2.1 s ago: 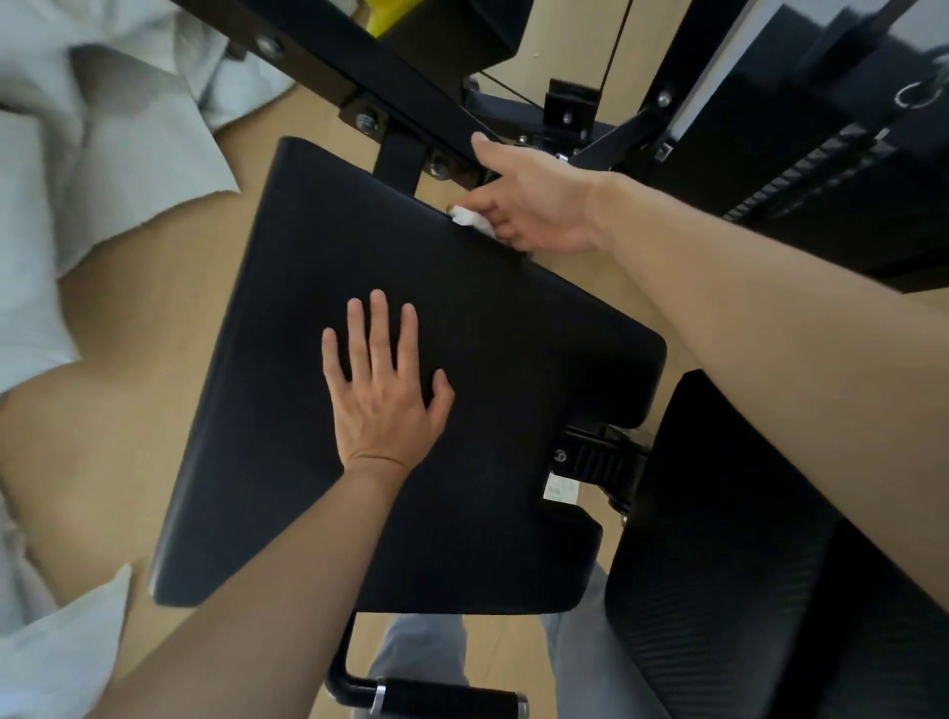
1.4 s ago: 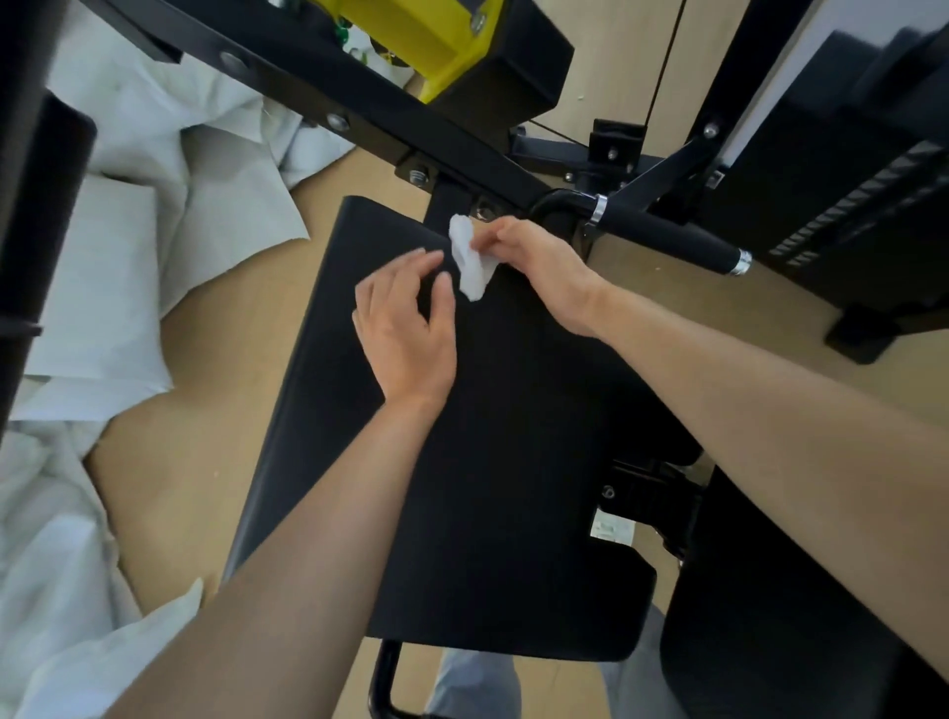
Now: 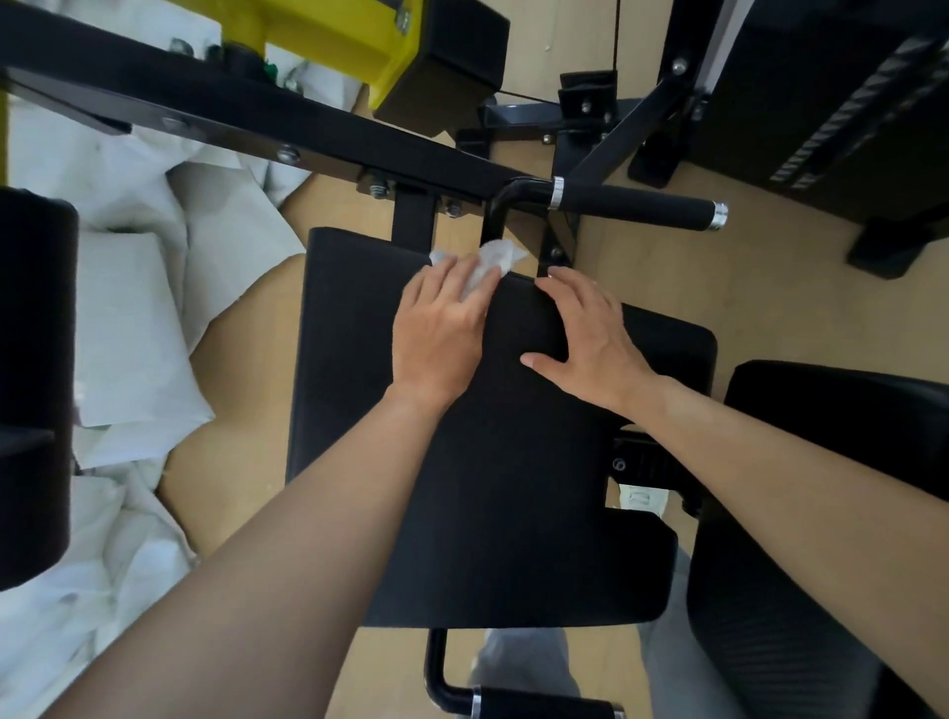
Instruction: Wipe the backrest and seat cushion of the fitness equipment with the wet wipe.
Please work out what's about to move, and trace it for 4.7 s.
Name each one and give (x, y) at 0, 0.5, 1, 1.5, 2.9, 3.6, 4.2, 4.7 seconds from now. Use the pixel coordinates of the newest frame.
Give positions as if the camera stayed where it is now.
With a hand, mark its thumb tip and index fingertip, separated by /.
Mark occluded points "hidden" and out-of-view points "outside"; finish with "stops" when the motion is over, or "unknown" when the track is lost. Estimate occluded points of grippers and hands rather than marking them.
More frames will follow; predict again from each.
white wet wipe: (480, 265) (371, 246) (307, 244) (305, 335) (303, 496) (290, 587) (346, 631) (413, 625)
left hand: (474, 296)/(482, 266) (381, 253)/(370, 240) (316, 259)/(290, 231) (310, 331)/(325, 328) (321, 502)/(298, 491) (300, 593)/(278, 579) (371, 618)/(350, 609) (415, 618)/(432, 617)
right hand: (524, 355)/(541, 278) (524, 351)/(528, 273) (522, 352)/(526, 273) (521, 353)/(524, 275) (479, 479)/(492, 409) (480, 477)/(491, 409) (524, 545)/(532, 482) (533, 552)/(537, 494)

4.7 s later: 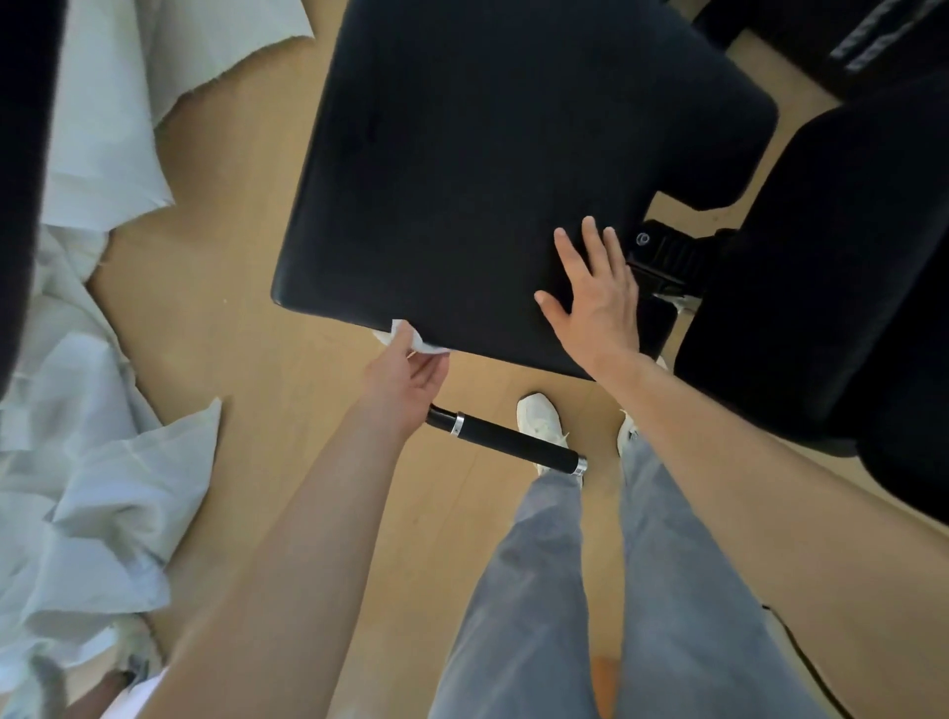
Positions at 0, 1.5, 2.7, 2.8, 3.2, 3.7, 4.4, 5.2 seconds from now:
white wet wipe: (412, 338) (509, 357) (552, 372) (564, 375) (641, 375) (655, 314) (563, 290) (576, 302)
left hand: (419, 327)/(431, 339) (499, 335)/(524, 368) (489, 350)/(481, 288) (488, 349)/(481, 288) (488, 346)/(481, 290) (488, 345)/(481, 289) (492, 345)/(465, 259) (497, 346)/(459, 249)
right hand: (546, 291)/(568, 230) (532, 376)/(517, 384) (563, 361)/(554, 364) (578, 367)/(563, 372) (620, 367)/(651, 362) (577, 337)/(641, 306) (511, 360)/(534, 292) (531, 374)/(557, 312)

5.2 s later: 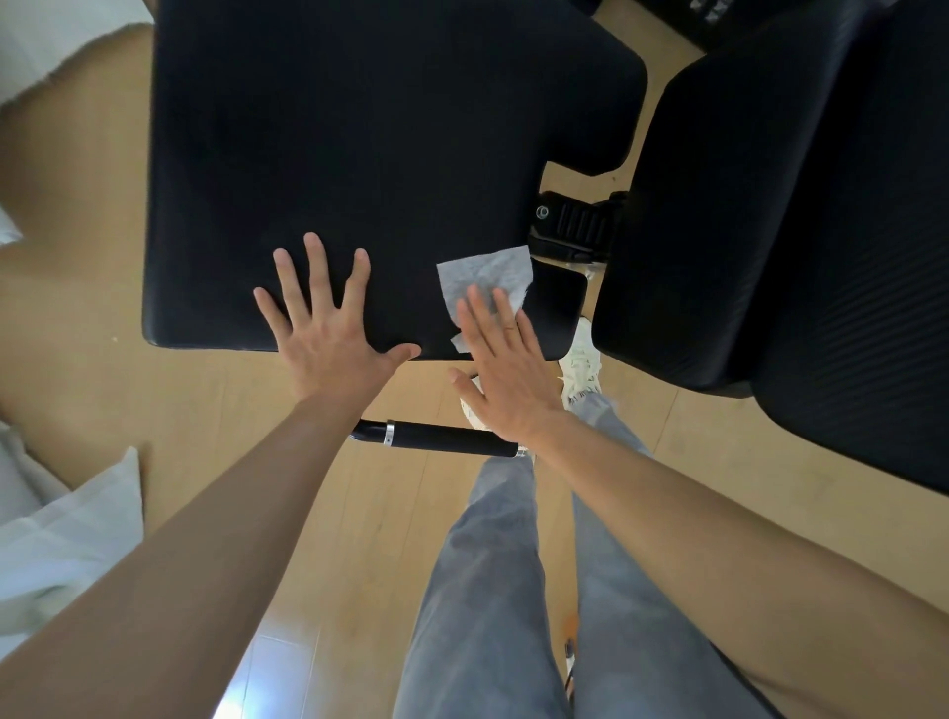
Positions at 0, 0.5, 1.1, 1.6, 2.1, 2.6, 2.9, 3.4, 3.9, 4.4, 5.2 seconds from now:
white wet wipe: (486, 288) (530, 261) (492, 306) (458, 290) (464, 304) (455, 304) (437, 307) (438, 296) (257, 292) (431, 304) (252, 254)
left hand: (414, 346)/(352, 252) (414, 343)/(353, 251) (414, 344)/(352, 252) (412, 348)/(352, 254) (401, 339)/(355, 256) (432, 357)/(446, 325) (405, 341)/(407, 316) (435, 382)/(434, 321) (302, 375)/(249, 316) (438, 393)/(414, 325) (288, 343)/(226, 289)
right hand: (455, 368)/(469, 301) (479, 320)/(510, 262) (463, 377)/(480, 313) (445, 360)/(443, 294) (455, 383)/(444, 314) (486, 349)/(458, 285) (476, 369)/(446, 323) (471, 385)/(456, 326) (324, 364)/(293, 305) (464, 387)/(457, 332) (285, 330)/(253, 269)

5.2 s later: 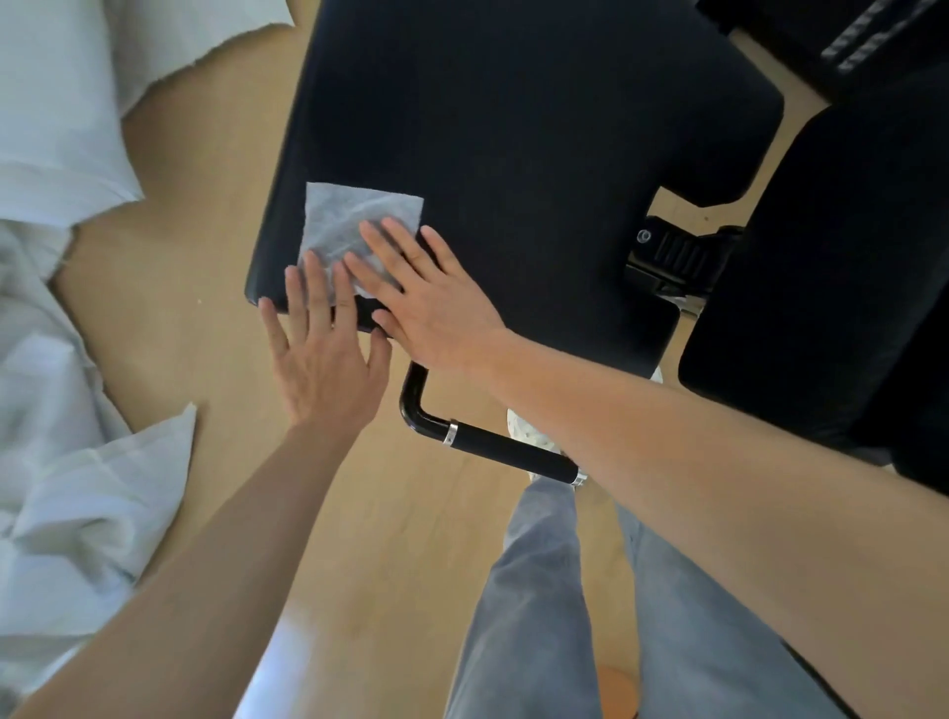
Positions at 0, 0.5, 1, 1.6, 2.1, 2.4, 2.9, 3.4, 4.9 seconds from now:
white wet wipe: (360, 233) (421, 229) (599, 294) (347, 150) (457, 180) (588, 248) (511, 173) (346, 79) (378, 56)
left hand: (373, 324)/(329, 262) (419, 338)/(392, 259) (567, 362)/(572, 296) (363, 257)/(305, 183) (453, 290)/(421, 202) (553, 334)/(555, 257) (467, 260)/(449, 177) (354, 197)/(290, 126) (355, 90)/(318, 49)
right hand: (375, 310)/(358, 247) (435, 310)/(426, 245) (572, 354)/(605, 305) (365, 222)/(345, 157) (467, 261)/(468, 194) (580, 315)/(597, 260) (510, 247)/(519, 183) (381, 146)/(351, 84) (421, 100)/(396, 22)

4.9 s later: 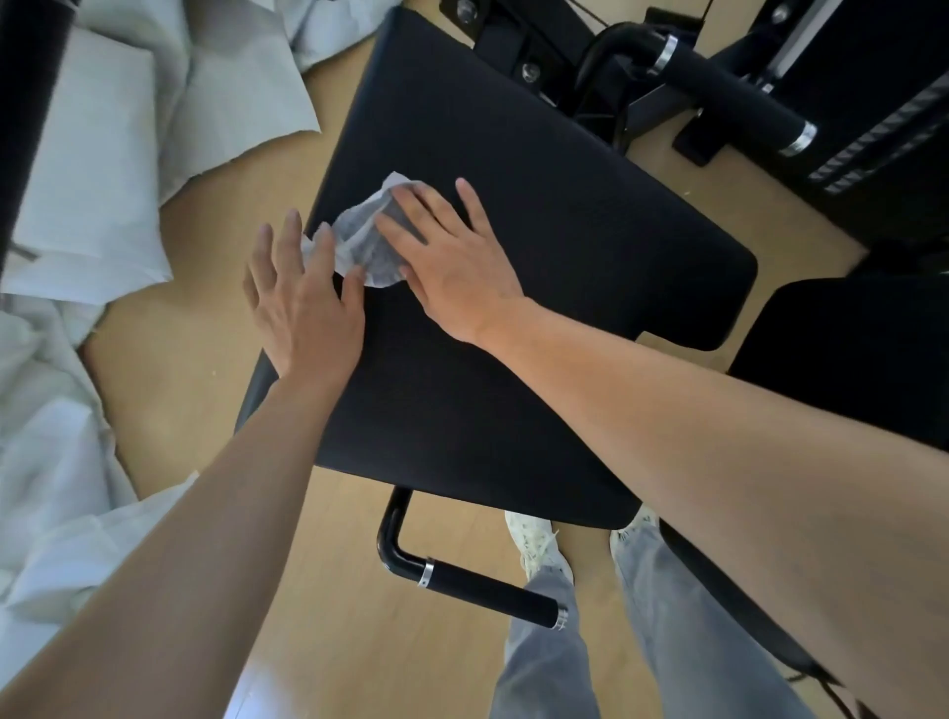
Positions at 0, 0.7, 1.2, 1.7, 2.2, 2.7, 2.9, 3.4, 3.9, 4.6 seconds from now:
white wet wipe: (368, 234) (593, 303) (459, 238) (484, 233) (429, 186) (622, 264) (620, 256) (505, 148) (642, 236) (440, 64)
left hand: (346, 265)/(314, 229) (545, 326)/(568, 295) (418, 260)/(420, 252) (462, 269)/(474, 230) (422, 227)/(404, 171) (592, 292)/(609, 242) (589, 282)/(597, 231) (504, 193)/(477, 138) (614, 262)/(612, 212) (459, 96)/(435, 29)
right hand: (406, 269)/(385, 207) (593, 347)/(616, 305) (501, 285)/(505, 235) (524, 282)/(529, 241) (469, 232)/(469, 160) (627, 309)/(662, 261) (625, 301)/(662, 254) (535, 189)/(548, 126) (642, 286)/(674, 249) (485, 126)/(474, 46)

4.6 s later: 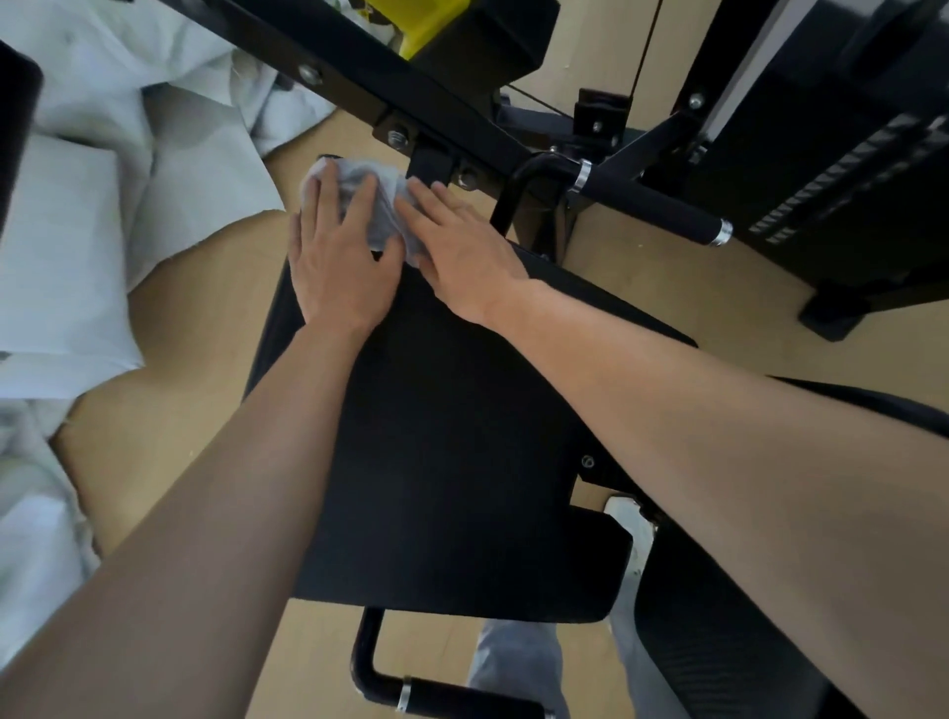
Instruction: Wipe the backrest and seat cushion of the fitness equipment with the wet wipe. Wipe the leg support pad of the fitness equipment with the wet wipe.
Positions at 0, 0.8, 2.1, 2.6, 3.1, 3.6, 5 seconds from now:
white wet wipe: (371, 205) (433, 396) (398, 376) (428, 472) (512, 630) outside outside
left hand: (391, 230)/(363, 172) (393, 443)/(360, 393) (396, 485)/(364, 442) (403, 524)/(376, 466) (449, 643)/(456, 589) outside outside
right hand: (420, 253)/(402, 185) (435, 441)/(418, 393) (425, 419)/(389, 365) (462, 523)/(414, 470) (529, 637)/(498, 612) outside outside

